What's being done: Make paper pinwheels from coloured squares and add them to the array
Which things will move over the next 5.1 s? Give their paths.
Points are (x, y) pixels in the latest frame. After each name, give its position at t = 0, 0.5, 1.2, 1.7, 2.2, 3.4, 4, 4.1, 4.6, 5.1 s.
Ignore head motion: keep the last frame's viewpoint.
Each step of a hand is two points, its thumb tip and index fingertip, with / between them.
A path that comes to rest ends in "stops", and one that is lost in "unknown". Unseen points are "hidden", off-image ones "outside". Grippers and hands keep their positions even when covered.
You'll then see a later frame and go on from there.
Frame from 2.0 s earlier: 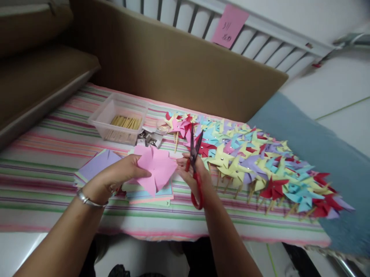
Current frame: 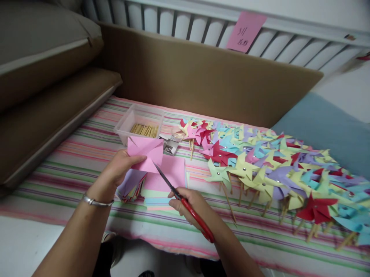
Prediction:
pink paper square with diagonal cuts: (145, 154) (148, 155) (148, 155) (145, 154) hidden (155, 156) (149, 154) (150, 154) (152, 156) (153, 157)
red-handled scissors: (182, 199) (181, 199) (180, 199) (180, 202) (208, 178) (192, 186) (185, 199) stops
right hand: (168, 202)/(169, 201) (167, 201)/(168, 198) (167, 201)/(168, 201) (171, 206)/(170, 203) (192, 182)/(194, 166) (181, 189)/(179, 176) (172, 202)/(171, 199) stops

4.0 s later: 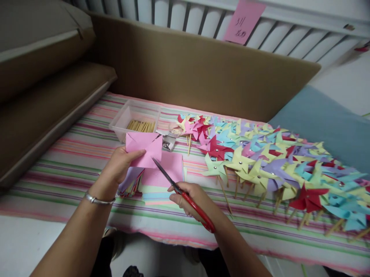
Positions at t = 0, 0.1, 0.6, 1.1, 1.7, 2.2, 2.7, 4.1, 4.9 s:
pink paper square with diagonal cuts: (145, 150) (146, 150) (148, 152) (149, 153) (148, 153) (143, 152) (175, 177) (147, 152) (148, 154)
red-handled scissors: (182, 193) (182, 193) (181, 193) (181, 193) (182, 193) (198, 190) (197, 169) (186, 192) (184, 192)
left hand: (149, 152)/(148, 147) (149, 153)/(149, 148) (151, 154)/(151, 148) (151, 155)/(151, 150) (150, 155)/(151, 150) (147, 155)/(148, 150) (177, 179)/(175, 180) (151, 154)/(150, 146) (152, 156)/(152, 150)
right hand: (169, 196)/(168, 194) (169, 196)/(168, 194) (168, 196)/(169, 192) (167, 196)/(169, 193) (168, 197)/(171, 196) (190, 194)/(184, 186) (189, 175)/(188, 161) (174, 194)/(174, 194) (172, 196)/(172, 196)

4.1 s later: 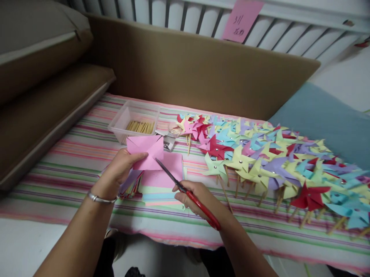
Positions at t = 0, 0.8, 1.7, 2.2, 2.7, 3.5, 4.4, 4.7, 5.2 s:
pink paper square with diagonal cuts: (146, 152) (148, 155) (146, 156) (121, 155) (90, 197) (152, 175) (173, 158) (176, 159) (177, 157)
red-handled scissors: (186, 192) (184, 193) (184, 194) (181, 182) (173, 179) (167, 185) stops
left hand: (150, 154)/(150, 147) (151, 157)/(152, 150) (150, 158)/(150, 152) (126, 159)/(122, 151) (96, 201)/(92, 189) (156, 182)/(156, 169) (173, 161)/(174, 160) (176, 165)/(176, 156) (169, 151)/(174, 147)
right hand: (174, 195)/(174, 194) (172, 196)/(172, 197) (173, 200)/(177, 200) (184, 186)/(182, 180) (178, 185)/(175, 178) (189, 158)/(170, 161) (191, 152)/(195, 137) (184, 159)/(184, 161) (187, 161)/(176, 164)

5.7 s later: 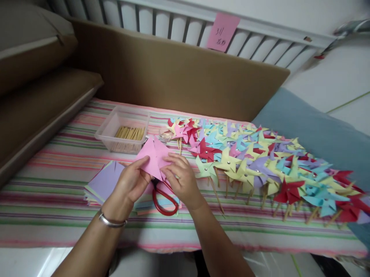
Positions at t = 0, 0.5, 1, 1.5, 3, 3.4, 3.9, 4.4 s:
pink paper square with diagonal cuts: (154, 157) (154, 157) (157, 160) (161, 163) (168, 172) (162, 167) (149, 162) (160, 168)
left hand: (151, 158)/(155, 150) (151, 158)/(154, 152) (158, 160)/(155, 160) (165, 162)/(161, 163) (173, 175)/(171, 170) (165, 167)/(162, 168) (152, 164)/(149, 163) (161, 171)/(160, 169)
right hand: (164, 170)/(160, 171) (162, 173)/(155, 172) (162, 171)/(160, 172) (165, 169)/(166, 172) (173, 171)/(172, 157) (173, 165)/(175, 151) (163, 174)/(160, 174) (164, 172)/(164, 173)

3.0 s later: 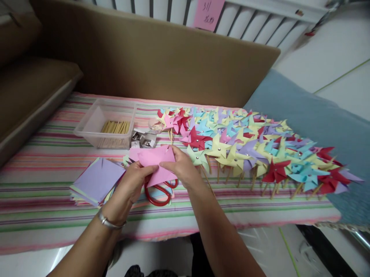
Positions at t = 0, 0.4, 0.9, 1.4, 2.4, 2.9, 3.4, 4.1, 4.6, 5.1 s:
pink paper square with diagonal cuts: (157, 164) (150, 160) (134, 155) (147, 161) (145, 159) (150, 162) (151, 162) (159, 174) (163, 160) (154, 159)
left hand: (161, 166)/(159, 161) (152, 159)/(150, 161) (137, 158)/(134, 157) (149, 164)/(147, 162) (147, 163)/(141, 165) (150, 164)/(146, 166) (152, 166)/(149, 166) (159, 180)/(160, 179) (156, 160)/(155, 154) (157, 160)/(157, 157)
right hand: (161, 163)/(161, 149) (161, 157)/(163, 143) (150, 166)/(147, 167) (152, 164)/(152, 166) (152, 166)/(150, 166) (153, 165)/(153, 168) (156, 165)/(155, 169) (160, 174)/(153, 151) (165, 158)/(168, 140) (156, 157)/(161, 147)

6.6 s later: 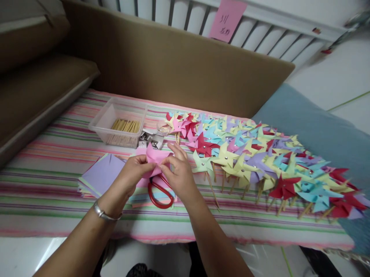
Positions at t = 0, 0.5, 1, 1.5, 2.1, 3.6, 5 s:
pink paper square with diagonal cuts: (157, 162) (158, 161) (165, 172) (163, 162) (144, 155) (144, 155) (155, 163)
left hand: (160, 164)/(158, 164) (160, 165)/(158, 164) (166, 174)/(161, 173) (168, 163)/(166, 162) (143, 155)/(140, 153) (143, 156)/(142, 154) (159, 165)/(160, 163)
right hand: (160, 164)/(161, 166) (161, 165)/(161, 162) (168, 174)/(160, 159) (165, 161)/(169, 150) (166, 169)/(152, 160) (158, 166)/(152, 162) (161, 164)/(161, 167)

